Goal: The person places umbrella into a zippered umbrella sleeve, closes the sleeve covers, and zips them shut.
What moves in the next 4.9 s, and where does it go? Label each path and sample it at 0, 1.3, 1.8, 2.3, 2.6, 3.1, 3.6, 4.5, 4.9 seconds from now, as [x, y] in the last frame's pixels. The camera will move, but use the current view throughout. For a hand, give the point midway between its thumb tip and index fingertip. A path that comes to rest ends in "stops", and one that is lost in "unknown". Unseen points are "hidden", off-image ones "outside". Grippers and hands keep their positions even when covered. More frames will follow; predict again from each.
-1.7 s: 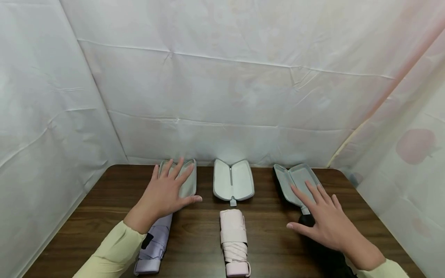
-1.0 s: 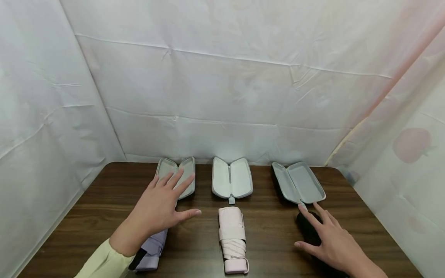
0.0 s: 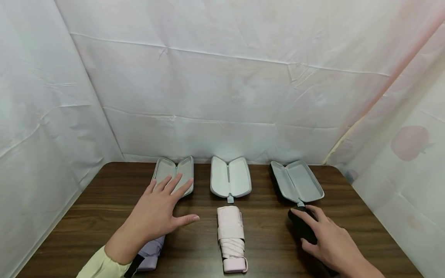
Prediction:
black folded umbrella: [313, 239] [303, 177] [302, 170] [302, 174] [303, 177] [302, 180] [305, 182] hidden hidden
left hand: [193, 199] [193, 207] [194, 210] [195, 212] [195, 212] [195, 213] [196, 216] [199, 223] [200, 222]
right hand: [297, 227] [290, 171] [290, 166] [290, 170] [292, 171] [292, 173] [295, 173] [270, 176] [280, 182]

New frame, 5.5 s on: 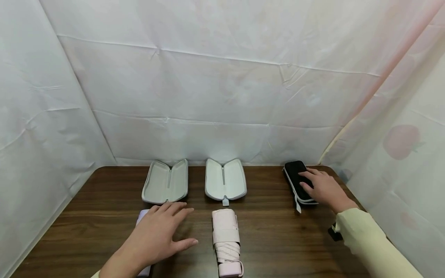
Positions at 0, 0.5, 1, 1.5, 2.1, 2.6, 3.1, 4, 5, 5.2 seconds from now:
black zippered umbrella case with gray lining: [300, 183] [301, 184] [302, 189] [297, 201] [286, 216] [279, 220] [279, 220] [277, 213] [257, 203] [246, 204]
left hand: [193, 227] [193, 227] [193, 227] [194, 228] [196, 228] [200, 229] [207, 228] [206, 229] [232, 220] [236, 215]
right hand: [301, 181] [306, 182] [310, 189] [304, 206] [288, 223] [284, 229] [285, 226] [284, 217] [271, 207] [260, 207]

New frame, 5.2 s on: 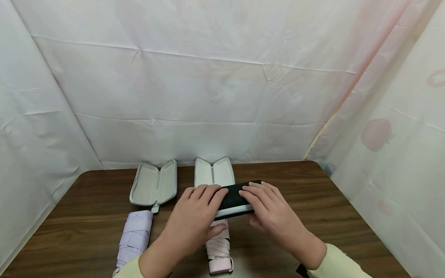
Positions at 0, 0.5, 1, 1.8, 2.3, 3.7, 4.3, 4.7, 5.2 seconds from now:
black zippered umbrella case with gray lining: [233, 200] [223, 200] [220, 198] [218, 208] [215, 212] [212, 215] [213, 209] [212, 205] [211, 205]
left hand: [224, 212] [219, 205] [206, 200] [199, 202] [199, 206] [199, 210] [202, 202] [202, 197] [200, 197]
right hand: [246, 202] [237, 203] [242, 204] [249, 209] [246, 221] [246, 225] [249, 220] [246, 223] [243, 224]

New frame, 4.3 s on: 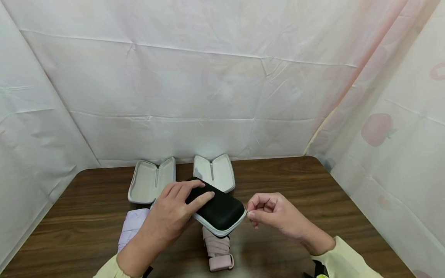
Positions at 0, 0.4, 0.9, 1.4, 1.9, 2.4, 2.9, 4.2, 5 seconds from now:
black zippered umbrella case with gray lining: [213, 207] [211, 204] [210, 204] [215, 198] [212, 197] [211, 195] [210, 195] [218, 197] [224, 196]
left hand: [201, 200] [201, 195] [199, 195] [204, 207] [208, 206] [214, 206] [219, 206] [231, 205] [215, 207]
right hand: [249, 218] [246, 222] [243, 222] [251, 209] [253, 210] [251, 210] [247, 208] [240, 206] [253, 197]

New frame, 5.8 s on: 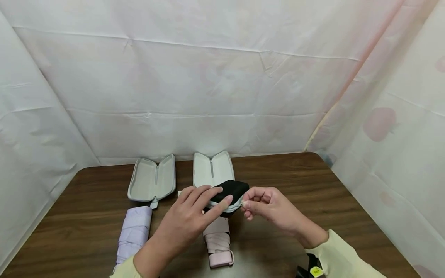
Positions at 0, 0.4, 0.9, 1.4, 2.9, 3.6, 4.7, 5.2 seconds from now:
black zippered umbrella case with gray lining: [223, 198] [224, 195] [222, 195] [220, 197] [209, 193] [203, 192] [201, 192] [205, 192]
left hand: [221, 202] [222, 202] [223, 201] [215, 202] [219, 196] [218, 195] [214, 196] [215, 200]
right hand: [244, 208] [242, 209] [238, 210] [246, 200] [243, 202] [233, 207] [232, 212] [230, 204]

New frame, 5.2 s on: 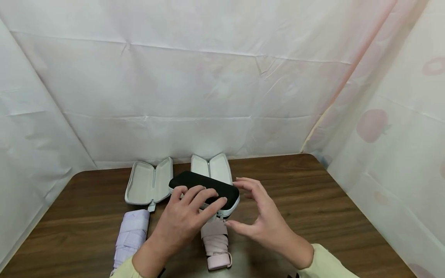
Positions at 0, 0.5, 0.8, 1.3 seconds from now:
black zippered umbrella case with gray lining: [204, 193] [209, 191] [219, 185] [256, 166]
left hand: [214, 202] [217, 202] [213, 198] [202, 195]
right hand: [229, 205] [224, 208] [231, 203] [262, 181]

